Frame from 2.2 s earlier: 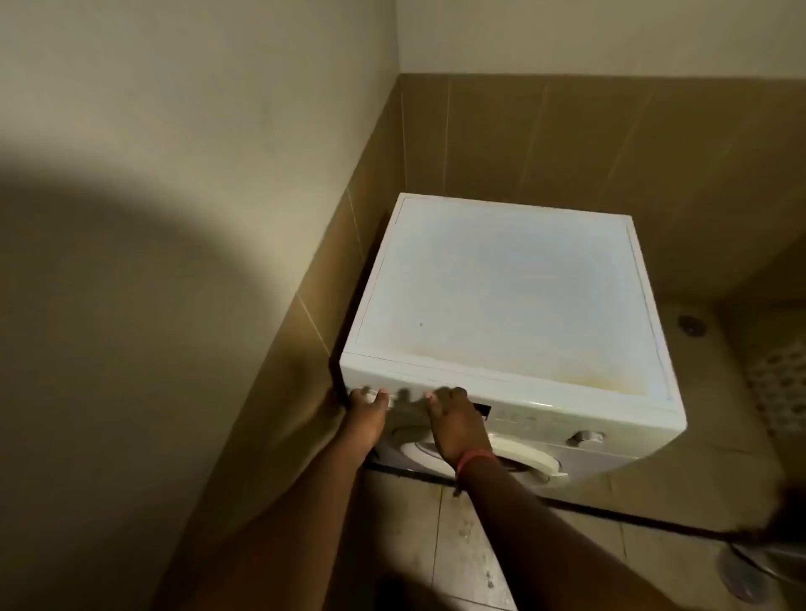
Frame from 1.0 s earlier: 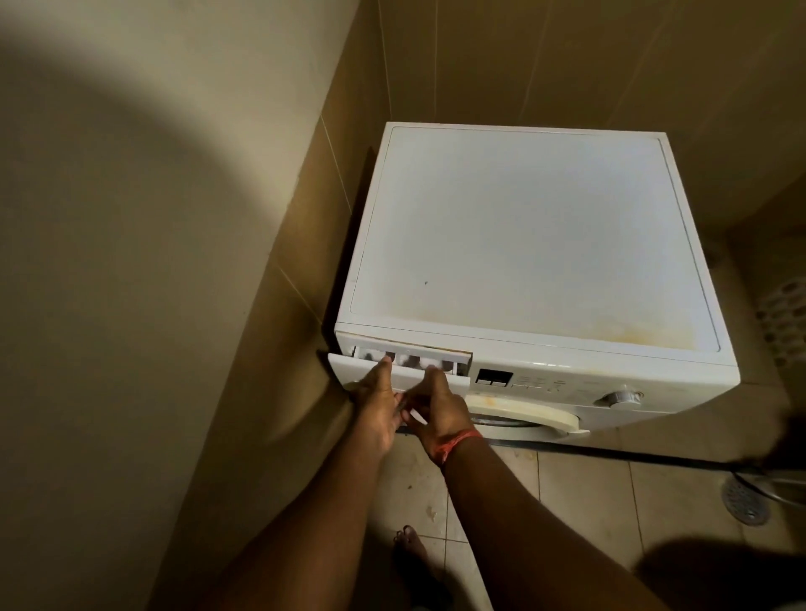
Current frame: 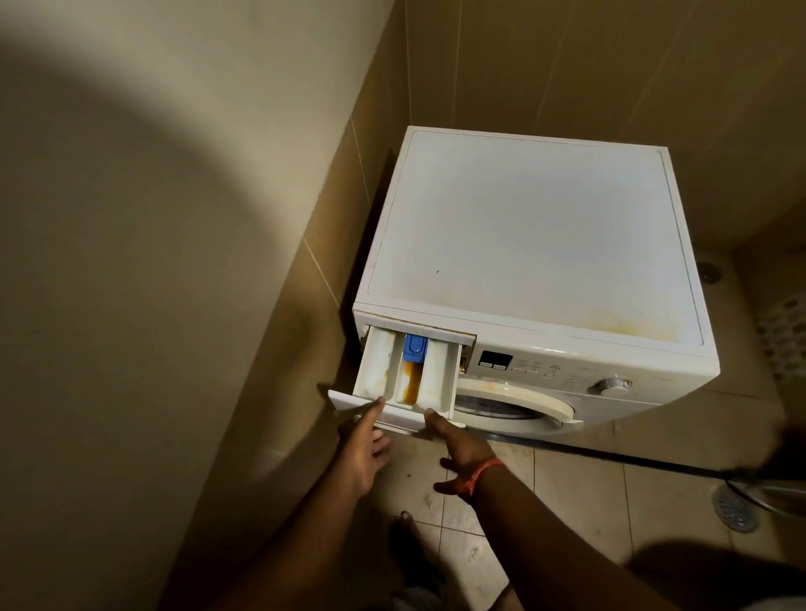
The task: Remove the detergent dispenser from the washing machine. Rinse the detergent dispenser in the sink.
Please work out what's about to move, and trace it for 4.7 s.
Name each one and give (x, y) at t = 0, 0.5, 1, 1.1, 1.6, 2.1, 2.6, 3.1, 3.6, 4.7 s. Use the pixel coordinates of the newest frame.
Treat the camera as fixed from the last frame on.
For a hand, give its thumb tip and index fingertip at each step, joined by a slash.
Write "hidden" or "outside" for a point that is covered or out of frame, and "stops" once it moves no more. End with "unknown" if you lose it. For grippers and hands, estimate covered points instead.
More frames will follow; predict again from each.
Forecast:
white detergent drawer with blue insert: (408, 374) (398, 374) (399, 372) (399, 372) (403, 402) (473, 466) outside outside hidden hidden
left hand: (387, 403)/(376, 413) (368, 362)/(356, 350) (364, 378)/(365, 360) (362, 378)/(366, 359) (349, 417)/(354, 387) (409, 473)/(421, 435) outside outside unknown
right hand: (422, 407)/(444, 428) (389, 389)/(405, 352) (389, 388)/(404, 351) (389, 385)/(405, 347) (399, 427)/(401, 390) (533, 487)/(537, 481) outside outside unknown

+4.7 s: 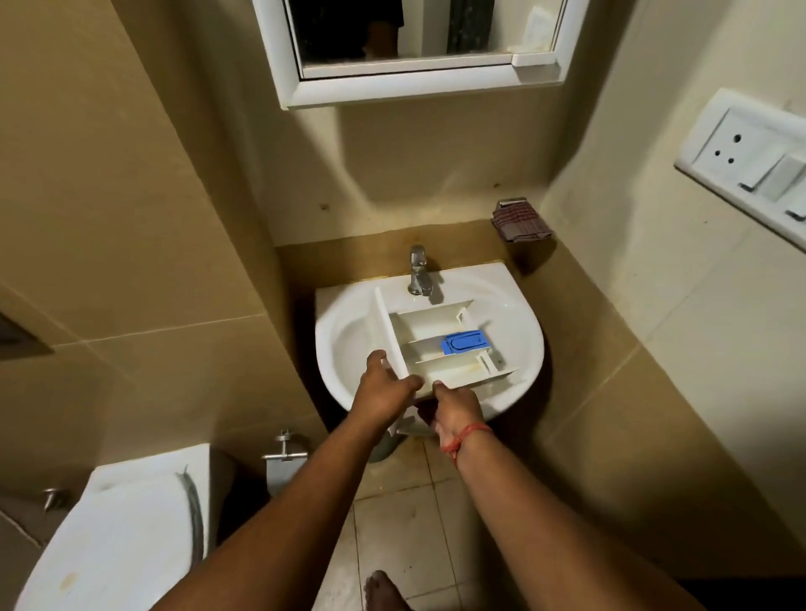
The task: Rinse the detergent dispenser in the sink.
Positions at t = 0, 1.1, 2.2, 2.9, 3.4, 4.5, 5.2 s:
white detergent drawer with blue insert: (438, 349) (445, 326) stops
left hand: (418, 379)/(394, 356) (427, 351)/(400, 339) (426, 352)/(405, 339) (424, 358)/(397, 336) stops
right hand: (430, 386)/(423, 384) (429, 256)/(433, 259) (408, 319)/(392, 321) (450, 327)/(451, 335) (433, 329)/(431, 331) (428, 303)/(419, 300) (460, 302)/(447, 299)

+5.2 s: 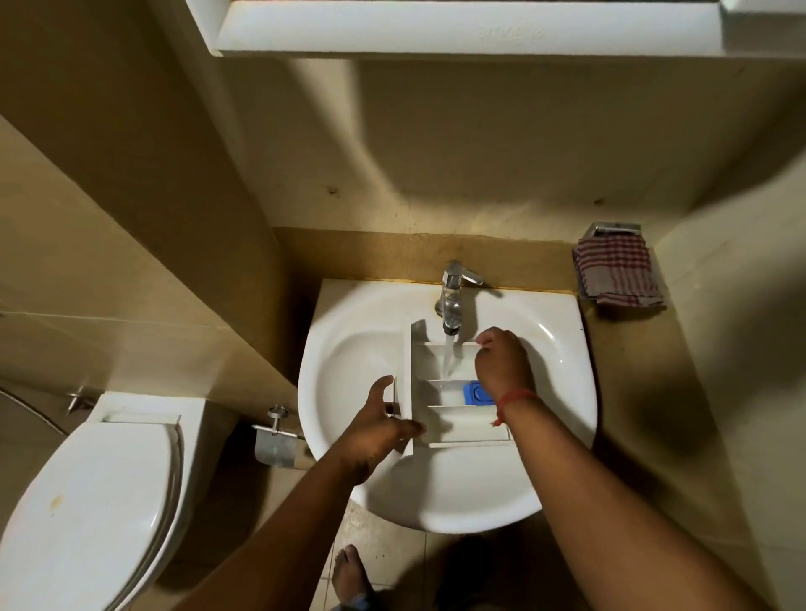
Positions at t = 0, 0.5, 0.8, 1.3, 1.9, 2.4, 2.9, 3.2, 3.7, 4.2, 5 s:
white detergent drawer with blue insert: (453, 393) (446, 404) (444, 410) (438, 402) (408, 407) (405, 411) (430, 411) (443, 397) (445, 398) (443, 394) (433, 435)
left hand: (422, 431)/(399, 378) (420, 438)/(398, 378) (419, 437)/(392, 377) (407, 428)/(382, 379) (384, 435)/(350, 398) (414, 431)/(369, 415) (359, 394)/(341, 382) (390, 411)/(372, 403) (397, 431)/(389, 417) (396, 428)/(388, 419) (383, 451)/(393, 461)
right hand: (493, 356)/(479, 344) (474, 391)/(460, 371) (436, 358)/(426, 354) (479, 399)/(459, 389) (488, 404)/(507, 410) (458, 413)/(463, 390) (482, 385)/(469, 365) (484, 371)/(477, 334) (481, 370)/(469, 364) (422, 422)/(424, 418) (445, 421)/(443, 427)

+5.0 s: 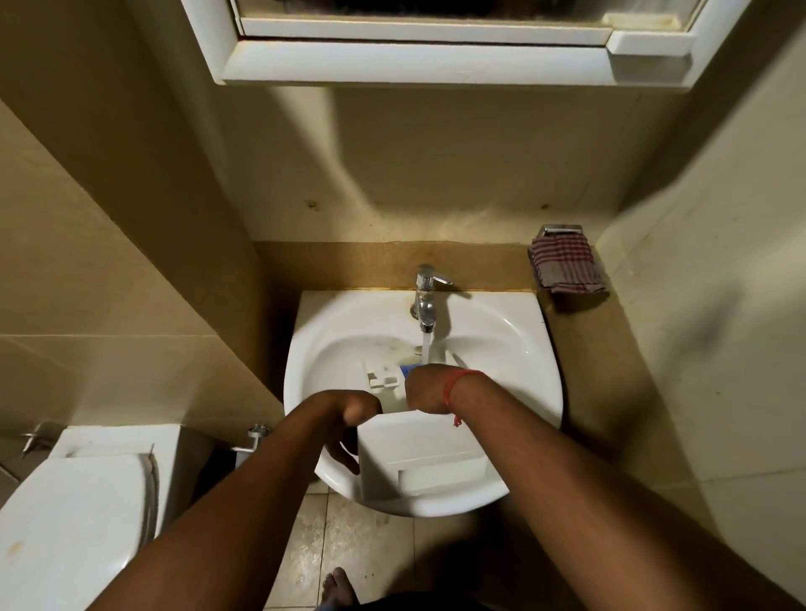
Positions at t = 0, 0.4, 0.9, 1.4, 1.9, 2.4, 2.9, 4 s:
white detergent drawer with blue insert: (418, 422) (420, 400) (422, 394) (421, 394) (411, 409) (400, 415) (401, 409) (413, 390)
left hand: (372, 441)/(382, 449) (386, 426)/(383, 430) (381, 420)/(376, 423) (382, 419)/(378, 423) (372, 420)/(374, 430) (356, 428)/(363, 434) (392, 442)/(400, 454) (361, 404)/(359, 398)
right hand: (428, 410)/(426, 416) (417, 403)/(419, 406) (420, 413)/(416, 416) (417, 416)/(415, 422) (412, 396)/(412, 411) (450, 352)/(440, 361) (440, 371)/(472, 361) (457, 374)/(455, 340)

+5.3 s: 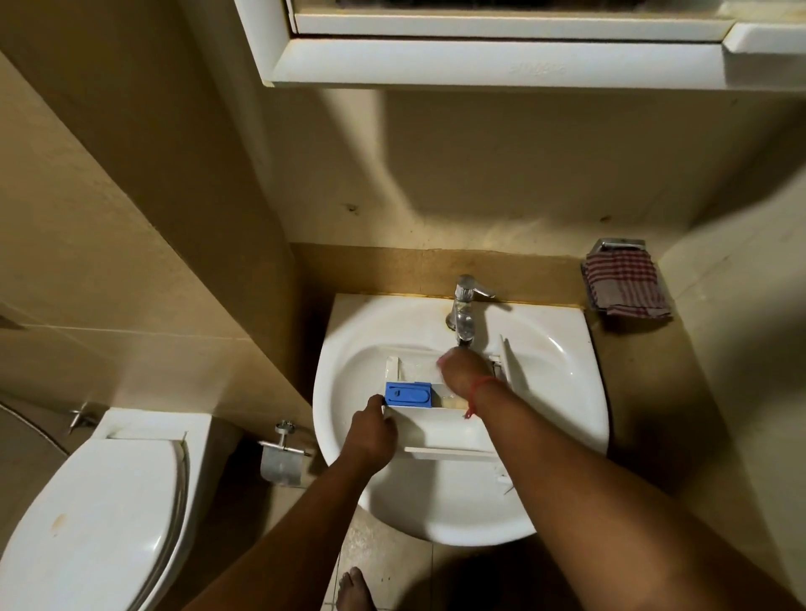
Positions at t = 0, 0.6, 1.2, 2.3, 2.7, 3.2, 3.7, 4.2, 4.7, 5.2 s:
white detergent drawer with blue insert: (445, 406) (446, 407) (476, 402) (483, 391) (471, 423) (440, 406) (459, 410) (463, 414) (455, 412) (453, 414)
left hand: (386, 415)/(388, 400) (384, 418)/(389, 406) (412, 426)/(426, 411) (384, 391)/(392, 392) (397, 356)/(434, 401) (405, 397)/(415, 392) (390, 401)/(406, 412) (408, 430)/(411, 421) (400, 426)/(408, 414) (392, 421)/(403, 422)
right hand: (446, 375)/(444, 378) (473, 382)/(468, 391) (505, 373)/(528, 333) (489, 424)/(510, 344) (479, 466)/(445, 440) (508, 428)/(515, 398) (522, 427)/(522, 400) (519, 450)/(521, 423) (464, 363)/(456, 356) (460, 354)/(456, 359)

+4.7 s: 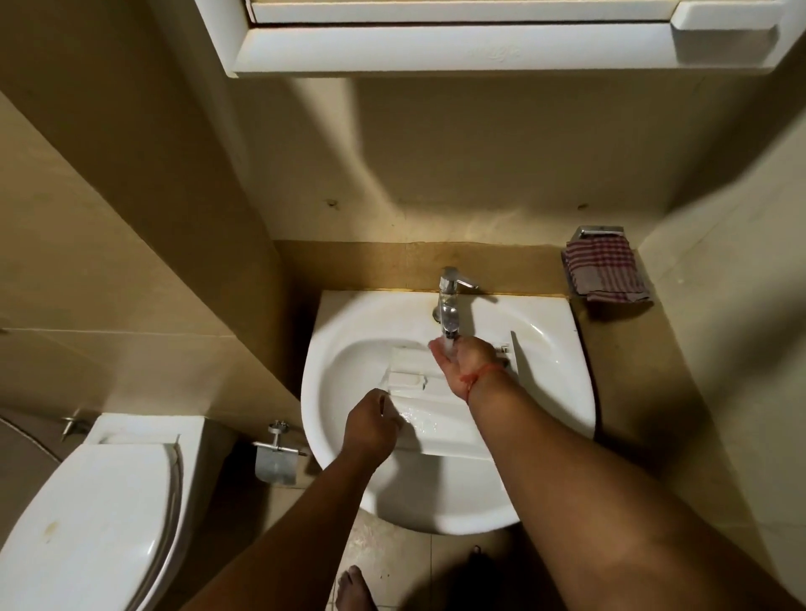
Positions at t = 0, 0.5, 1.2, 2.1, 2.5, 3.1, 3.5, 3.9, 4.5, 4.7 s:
white detergent drawer with blue insert: (442, 403) (440, 405) (439, 403) (447, 400) (443, 408) (415, 389) (434, 411) (451, 391) stops
left hand: (387, 418)/(395, 406) (380, 414)/(391, 414) (379, 421)/(384, 408) (386, 411)/(389, 392) (380, 404)/(357, 387) (369, 357)/(357, 348) (465, 376)/(460, 332) (404, 343)/(398, 323) (391, 391)/(397, 391) (386, 381)/(386, 387)
right hand: (451, 354)/(443, 347) (447, 346)/(443, 351) (449, 346)/(441, 337) (506, 395)/(498, 384) (508, 413)/(502, 404) (487, 433)/(498, 422) (467, 394)/(479, 346) (490, 381)/(492, 354) (491, 362)/(493, 380) (490, 356)/(491, 366)

